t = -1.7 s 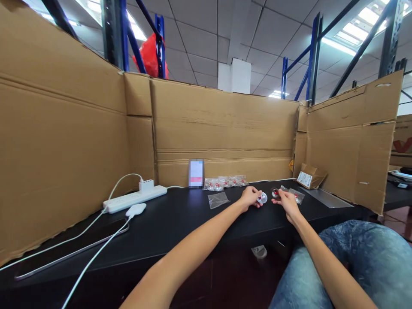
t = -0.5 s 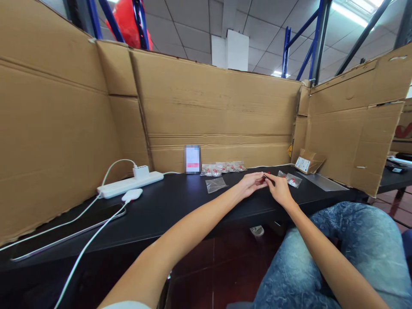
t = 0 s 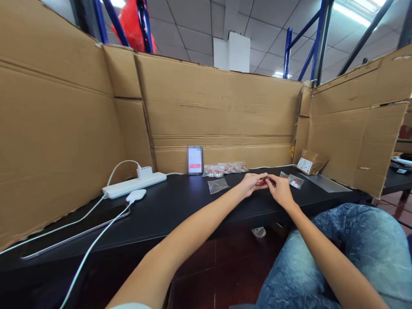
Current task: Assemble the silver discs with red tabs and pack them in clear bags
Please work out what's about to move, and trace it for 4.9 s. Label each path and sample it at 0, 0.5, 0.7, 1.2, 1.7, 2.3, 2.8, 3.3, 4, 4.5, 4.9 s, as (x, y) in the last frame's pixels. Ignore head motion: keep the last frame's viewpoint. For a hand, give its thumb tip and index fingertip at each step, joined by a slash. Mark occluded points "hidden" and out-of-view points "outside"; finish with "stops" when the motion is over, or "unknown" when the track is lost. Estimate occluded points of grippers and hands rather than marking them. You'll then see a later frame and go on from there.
silver disc: (265, 179) (266, 181) (266, 182) (258, 179) (261, 179) (256, 182) (255, 185) (256, 189) (252, 185) (259, 194) (251, 188)
silver disc: (266, 179) (266, 181) (266, 182) (258, 179) (261, 179) (256, 182) (255, 185) (256, 189) (252, 185) (259, 194) (251, 188)
clear plastic bag: (218, 185) (218, 186) (221, 189) (250, 180) (252, 180) (250, 185) (252, 186) (253, 189) (255, 182) (257, 189) (250, 185)
left hand: (269, 174)/(266, 177) (223, 181)/(217, 179) (222, 186)/(218, 180) (251, 175)/(245, 176) (253, 176)/(246, 176) (255, 184)/(257, 180) (257, 183)/(256, 180) (261, 189)/(261, 184) (255, 176)/(257, 176) (259, 180)/(256, 183) (247, 178)/(246, 182)
right hand: (267, 180)/(263, 176) (267, 181)/(267, 182) (267, 182)/(267, 183) (260, 179)/(259, 180) (262, 179)/(262, 179) (258, 184)/(261, 184) (259, 184)/(260, 184) (256, 191)/(254, 190) (263, 180)/(265, 182) (264, 179)/(267, 181) (267, 179)/(268, 179)

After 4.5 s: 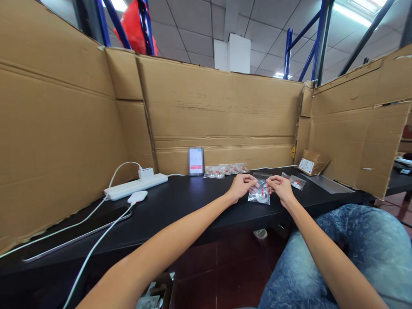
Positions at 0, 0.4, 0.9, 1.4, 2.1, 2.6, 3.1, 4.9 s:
silver disc: (261, 195) (253, 189) (233, 172) (233, 170) hidden hidden hidden hidden
silver disc: (261, 195) (253, 189) (233, 172) (233, 170) hidden hidden hidden hidden
clear plastic bag: (259, 190) (251, 186) (232, 170) (231, 170) (230, 169) (230, 169) (230, 169) hidden
clear plastic bag: (286, 177) (286, 177) (286, 177) (286, 177) (284, 179) (259, 178) (264, 178) (230, 183)
silver disc: hidden hidden hidden hidden hidden (258, 180) (259, 183) (267, 183)
silver disc: hidden hidden hidden hidden hidden (258, 180) (259, 183) (267, 183)
left hand: (260, 181)/(258, 184) (249, 179)/(247, 183) (229, 165)/(227, 165) unknown
right hand: (266, 180)/(268, 181) (268, 180)/(270, 180) (267, 182)/(267, 184) (268, 181)/(267, 183) (287, 184)/(288, 185) (261, 184)/(259, 174) (271, 176)/(269, 173) (270, 180)/(271, 183)

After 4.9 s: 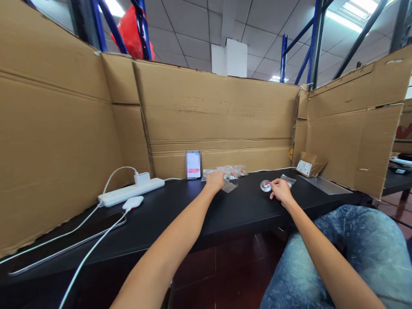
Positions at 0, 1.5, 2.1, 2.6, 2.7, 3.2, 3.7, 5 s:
clear plastic bag: (229, 186) (215, 186) (221, 188) stops
silver disc: (265, 185) (263, 188) (265, 191) (261, 183) (256, 180) (246, 177) (252, 179) (253, 188)
left hand: (226, 178)/(226, 178) (235, 183)/(235, 183) (264, 195)/(265, 187) (262, 190)/(261, 184) (259, 184)/(257, 181) (248, 176)/(249, 178) (255, 178)/(255, 182) (252, 187)/(253, 187)
right hand: (269, 183)/(270, 185) (268, 184)/(268, 187) (264, 184)/(267, 187) (271, 180)/(272, 184) (271, 180)/(272, 185) (268, 187)/(268, 186) (266, 184)/(263, 183) (262, 189)/(264, 196)

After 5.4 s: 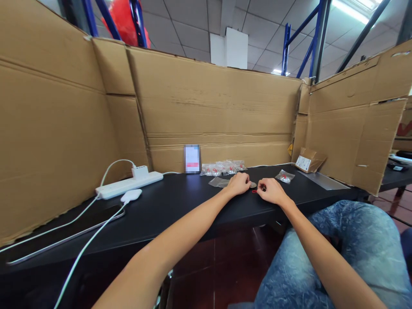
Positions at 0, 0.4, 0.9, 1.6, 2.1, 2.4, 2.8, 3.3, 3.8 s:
left hand: (250, 182)/(249, 184) (252, 182)/(250, 184) (251, 181)/(249, 183) (253, 177)/(253, 178) (264, 186)/(267, 182) (266, 185)/(269, 185) (264, 188)/(262, 191) (254, 182)/(257, 181) (252, 184)/(251, 184)
right hand: (260, 189)/(260, 192) (269, 181)/(269, 184) (262, 183)/(262, 184) (265, 179)/(266, 182) (266, 180)/(266, 181) (266, 179)/(267, 180) (268, 180)/(268, 179) (263, 178)/(268, 188) (258, 189)/(259, 190)

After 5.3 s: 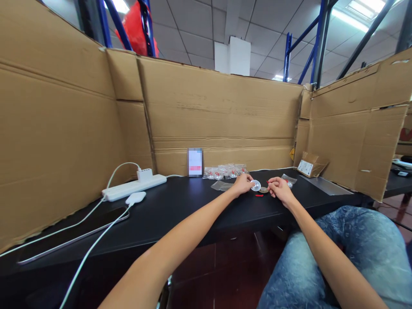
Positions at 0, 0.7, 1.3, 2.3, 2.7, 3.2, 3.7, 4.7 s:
silver disc: (256, 185) (260, 187) (261, 185) stops
left hand: (255, 184)/(254, 184) (261, 184)/(259, 184) (262, 183)/(261, 183) (268, 184)/(267, 181) (267, 184)/(265, 182) (263, 184)/(262, 181) (261, 182)/(259, 179) (266, 184)/(262, 188)

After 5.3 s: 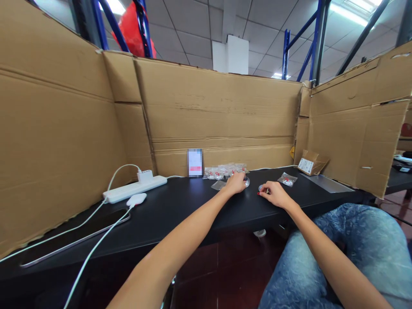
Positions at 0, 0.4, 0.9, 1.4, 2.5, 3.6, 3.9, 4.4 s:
silver disc: (246, 181) (245, 183) (252, 184) (259, 186) (261, 185) stops
red tab: (260, 194) (265, 189) (265, 188) (263, 184) (268, 183) (266, 184) (265, 184) hidden
left hand: (245, 183)/(246, 180) (243, 186)/(242, 184) (248, 179)/(246, 178) (259, 190)/(260, 190) (263, 181)/(260, 182) (265, 185)/(262, 181) stops
right hand: (260, 193)/(261, 195) (266, 187)/(266, 189) (265, 187)/(265, 189) stops

